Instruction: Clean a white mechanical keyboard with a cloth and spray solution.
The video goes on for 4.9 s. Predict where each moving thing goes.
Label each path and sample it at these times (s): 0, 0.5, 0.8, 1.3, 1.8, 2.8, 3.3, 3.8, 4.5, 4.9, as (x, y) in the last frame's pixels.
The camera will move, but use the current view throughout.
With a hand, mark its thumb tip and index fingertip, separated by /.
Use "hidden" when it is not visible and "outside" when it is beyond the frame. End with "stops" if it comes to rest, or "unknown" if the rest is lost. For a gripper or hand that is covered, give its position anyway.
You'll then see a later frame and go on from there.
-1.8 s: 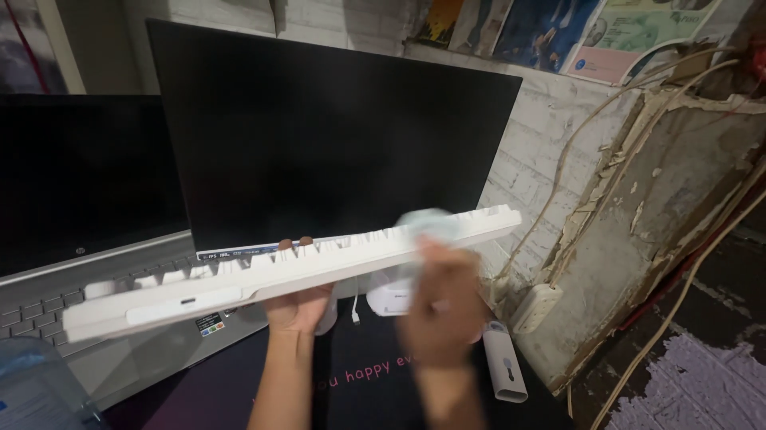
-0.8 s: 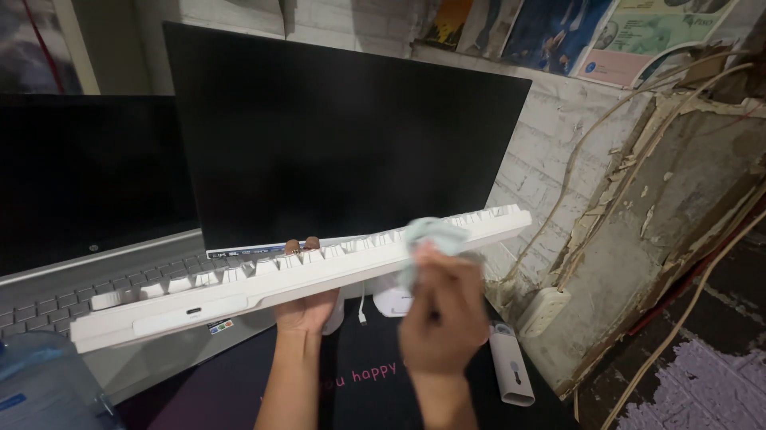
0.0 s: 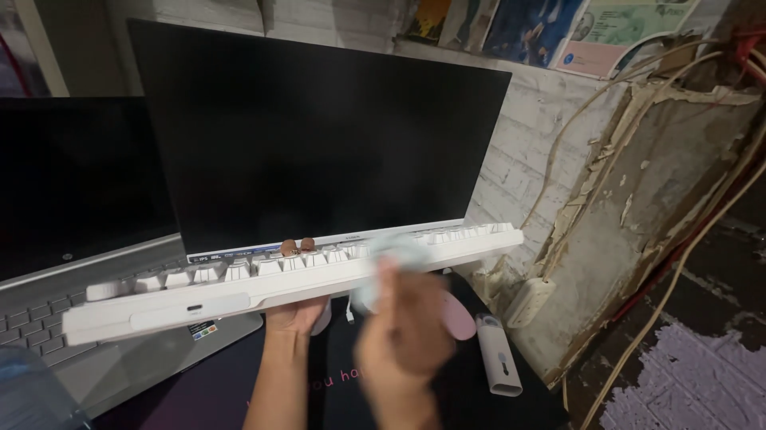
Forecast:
white mechanical keyboard: (302, 278) (326, 281) (326, 285) (319, 284) (304, 278) (290, 283) (288, 280) (277, 284) (296, 274) (301, 273)
light blue cleaning cloth: (393, 257) (299, 284) (134, 291) (222, 278) (471, 241) (336, 259) (351, 253) (312, 264) (344, 261) (332, 263)
left hand: (258, 285)/(274, 285) (271, 336)/(279, 346) (290, 277)/(310, 262) (281, 273)/(304, 257) (276, 263)/(295, 256) (266, 265)/(284, 255) (250, 267)/(276, 258) (268, 263)/(282, 255) (269, 276)/(290, 261) (274, 275)/(291, 262)
right hand: (387, 288)/(383, 261) (284, 312)/(279, 292) (108, 344)/(107, 332) (201, 325)/(200, 299) (452, 264)/(463, 245) (327, 296)/(333, 270) (340, 276)/(350, 266) (313, 280)/(328, 271) (339, 264)/(352, 259) (330, 268)/(341, 260)

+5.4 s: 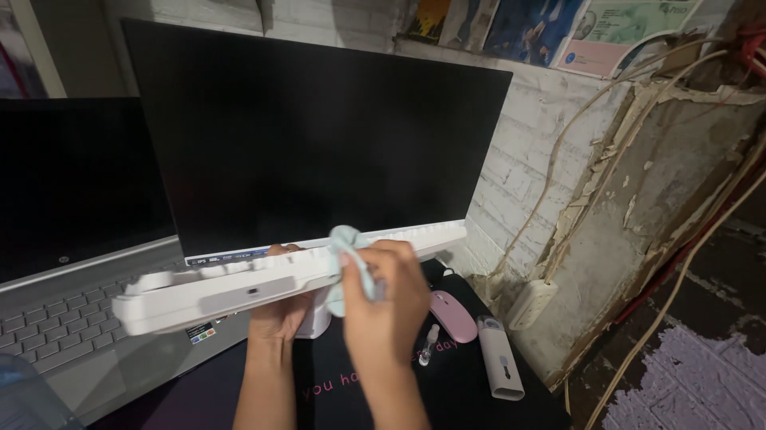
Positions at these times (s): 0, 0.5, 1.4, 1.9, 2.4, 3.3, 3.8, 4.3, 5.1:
white mechanical keyboard: (299, 271) (299, 277) (282, 279) (280, 281) (281, 279) (279, 277) (278, 275) (279, 276) (289, 272)
light blue cleaning cloth: (349, 253) (361, 260) (337, 255) (356, 251) (440, 242) (284, 285) (330, 271) (282, 293) (311, 284)
left hand: (269, 272)/(284, 261) (271, 275)/(283, 261) (263, 271)/(275, 258) (262, 272)/(274, 260) (257, 272)/(274, 256) (255, 278)/(277, 252) (254, 274)/(278, 256) (257, 278)/(283, 248) (257, 282)/(287, 252)
right hand: (341, 259)/(353, 254) (354, 268)/(366, 259) (329, 272)/(346, 256) (348, 272)/(353, 255) (445, 255)/(447, 243) (292, 322)/(284, 280) (333, 305)/(326, 261) (299, 327)/(285, 282) (333, 316)/(319, 273)

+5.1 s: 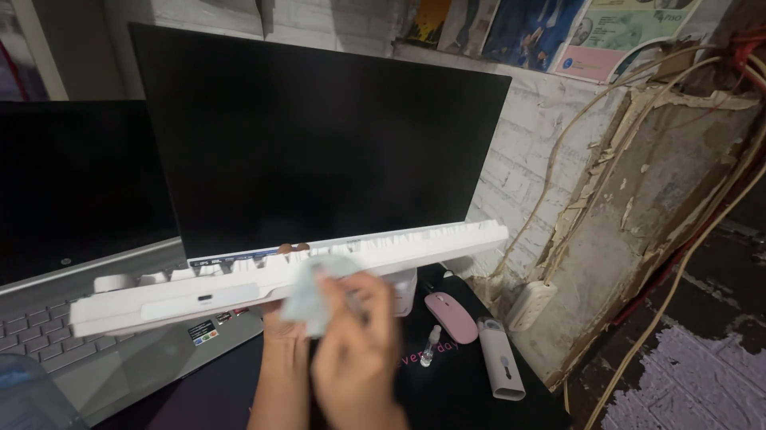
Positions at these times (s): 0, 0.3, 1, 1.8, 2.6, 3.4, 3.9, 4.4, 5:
white mechanical keyboard: (293, 274) (298, 272) (278, 278) (285, 271) (290, 268) (284, 259) (293, 261) (371, 239) (385, 307)
light blue cleaning cloth: (318, 284) (382, 250) (478, 231) (462, 233) (497, 223) (484, 204) (520, 235) (735, 246) (729, 379)
left hand: (262, 283)/(291, 254) (264, 278)/(290, 261) (246, 282)/(279, 257) (235, 283)/(282, 252) (232, 291)/(280, 256) (213, 304)/(281, 240) (228, 268)/(277, 245) (268, 237)/(330, 226) (236, 297)/(333, 220)
right hand: (340, 316)/(326, 274) (386, 273)/(384, 239) (479, 242)/(477, 228) (469, 250)/(474, 218) (500, 236)/(501, 214) (495, 211)/(496, 184) (538, 215)/(514, 210) outside/(692, 258) outside/(679, 332)

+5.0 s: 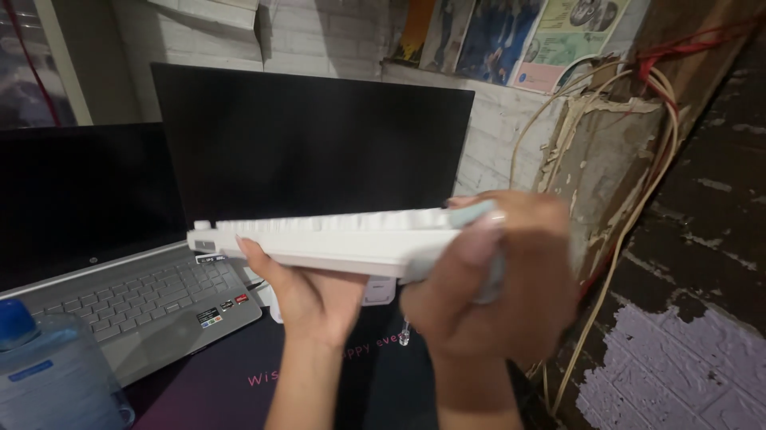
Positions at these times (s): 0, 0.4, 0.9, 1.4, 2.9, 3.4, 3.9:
white mechanical keyboard: (335, 241) (346, 235) (368, 188) (388, 191) (421, 219) (397, 236) (360, 266)
light blue cleaning cloth: (469, 233) (459, 226) (381, 136) (383, 155) (473, 223) (513, 222) (464, 258)
left hand: (240, 247)/(315, 202) (247, 245)/(337, 202) (283, 215)/(368, 172) (316, 212)/(389, 173) (354, 230)/(398, 203) (359, 212)/(407, 205) (332, 216)/(424, 221)
right hand: (496, 224)/(464, 221) (460, 185)/(457, 179) (367, 102)/(375, 96) (365, 130)/(384, 128) (381, 252)/(412, 206) (556, 208)/(535, 185) (484, 203)/(453, 223)

